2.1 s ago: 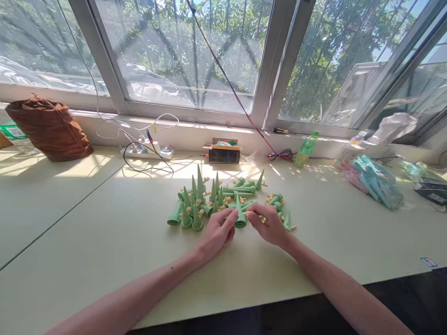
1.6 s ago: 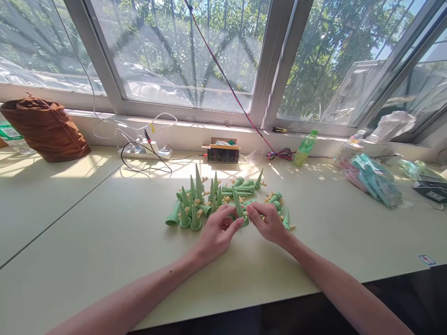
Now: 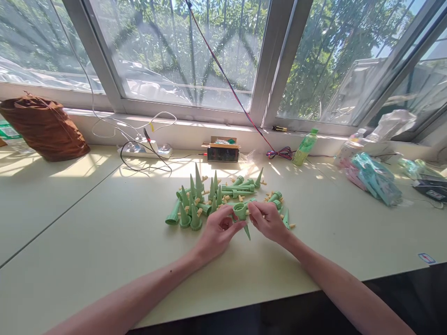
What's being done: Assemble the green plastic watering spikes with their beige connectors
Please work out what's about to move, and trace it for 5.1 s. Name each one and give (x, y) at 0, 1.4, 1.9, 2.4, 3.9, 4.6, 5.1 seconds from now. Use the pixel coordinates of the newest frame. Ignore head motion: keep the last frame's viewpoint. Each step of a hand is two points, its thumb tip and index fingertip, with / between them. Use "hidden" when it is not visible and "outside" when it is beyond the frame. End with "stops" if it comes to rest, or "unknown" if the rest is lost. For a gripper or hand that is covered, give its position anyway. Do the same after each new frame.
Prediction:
left hand: (247, 220)/(242, 223) (243, 216)/(241, 223) (244, 220)/(246, 214) (238, 211)/(237, 227) (235, 207)/(237, 223) (238, 212)/(238, 225) (247, 220)/(246, 216)

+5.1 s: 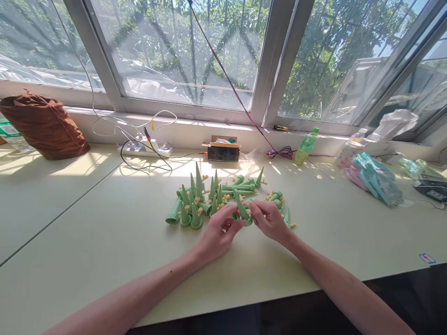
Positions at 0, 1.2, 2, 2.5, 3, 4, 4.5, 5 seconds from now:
left hand: (247, 220)/(246, 215) (242, 212)/(236, 220) (237, 209)/(237, 210) (235, 205)/(238, 226) (241, 212)/(244, 216) (237, 208)/(239, 219) (240, 211)/(237, 225) (246, 219)/(241, 220)
right hand: (250, 204)/(260, 221) (248, 208)/(255, 220) (253, 201)/(256, 216) (247, 212)/(247, 220) (251, 207)/(258, 219) (254, 200)/(257, 214) (249, 208)/(252, 219) (251, 203)/(259, 221)

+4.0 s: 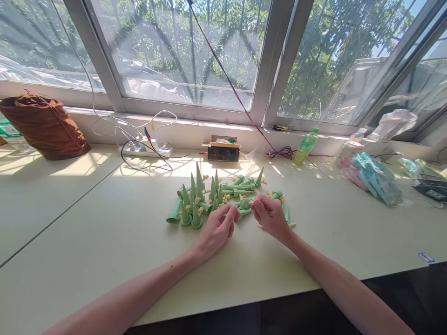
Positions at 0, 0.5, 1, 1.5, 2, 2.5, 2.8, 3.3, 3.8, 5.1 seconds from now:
green plastic watering spike: (244, 206) (241, 216) (246, 219) (241, 210) (239, 213) (240, 210) (241, 208) (242, 208) (242, 221) (239, 213)
beige valve connector: (251, 205) (248, 209) (249, 209) (248, 210) (246, 212) (247, 211) (247, 210) (248, 207) (247, 210) (246, 212)
left hand: (237, 207)/(239, 219) (240, 211)/(237, 225) (247, 219)/(241, 219) (246, 220)/(244, 213) (234, 206)/(234, 226) (239, 210)/(240, 218) (243, 215)/(246, 212) (242, 215)/(242, 206) (244, 212)/(236, 220) (232, 204)/(237, 228)
right hand: (254, 200)/(257, 214) (249, 208)/(252, 219) (251, 203)/(259, 220) (250, 202)/(257, 221) (246, 211)/(250, 220) (248, 209)/(255, 220) (249, 205)/(258, 221) (250, 199)/(255, 217) (248, 207)/(254, 219) (247, 210)/(249, 221)

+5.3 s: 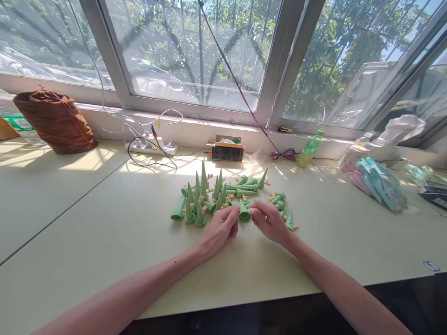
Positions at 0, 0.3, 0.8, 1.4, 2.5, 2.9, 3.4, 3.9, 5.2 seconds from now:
beige valve connector: (251, 210) (251, 209) (251, 210) (251, 209) (248, 222) (248, 223) (247, 223) (249, 216) (247, 217)
left hand: (240, 206)/(238, 225) (242, 209)/(241, 221) (248, 217)/(244, 213) (249, 218)/(249, 213) (247, 220)/(252, 224) (245, 219)/(250, 225) (246, 218)/(248, 225) (242, 208)/(244, 214) (247, 226)/(243, 217)
right hand: (251, 209)/(252, 219) (253, 209)/(255, 218) (253, 206)/(261, 219) (252, 205)/(265, 219) (242, 225)/(256, 228) (242, 225)/(254, 229) (243, 227)/(255, 229) (244, 222)/(250, 218) (259, 198)/(264, 203)

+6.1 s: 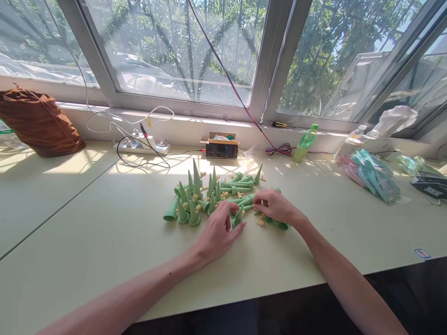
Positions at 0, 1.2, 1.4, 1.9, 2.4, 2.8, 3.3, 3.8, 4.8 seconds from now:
green plastic watering spike: (237, 218) (238, 216) (236, 216) (231, 206) (226, 203) (228, 204) (230, 205) stops
beige valve connector: (243, 214) (243, 214) (243, 215) (238, 211) (235, 207) (236, 207) (238, 209) stops
small beige valve screw: (254, 206) (251, 204) (252, 194) (244, 198) (243, 199) (244, 202) (242, 207) stops
left hand: (241, 223)/(238, 216) (241, 220)/(239, 219) (240, 219)/(238, 219) (237, 209)/(235, 212) (233, 205)/(230, 208) (235, 206)/(232, 208) (236, 208)/(234, 209) stops
right hand: (255, 205)/(258, 210) (250, 202)/(252, 205) (253, 194)/(255, 198) (247, 203)/(247, 202) (248, 202)/(243, 202) (246, 206)/(243, 201) (243, 208)/(241, 206) (243, 209)/(242, 208) (242, 210)/(243, 211)

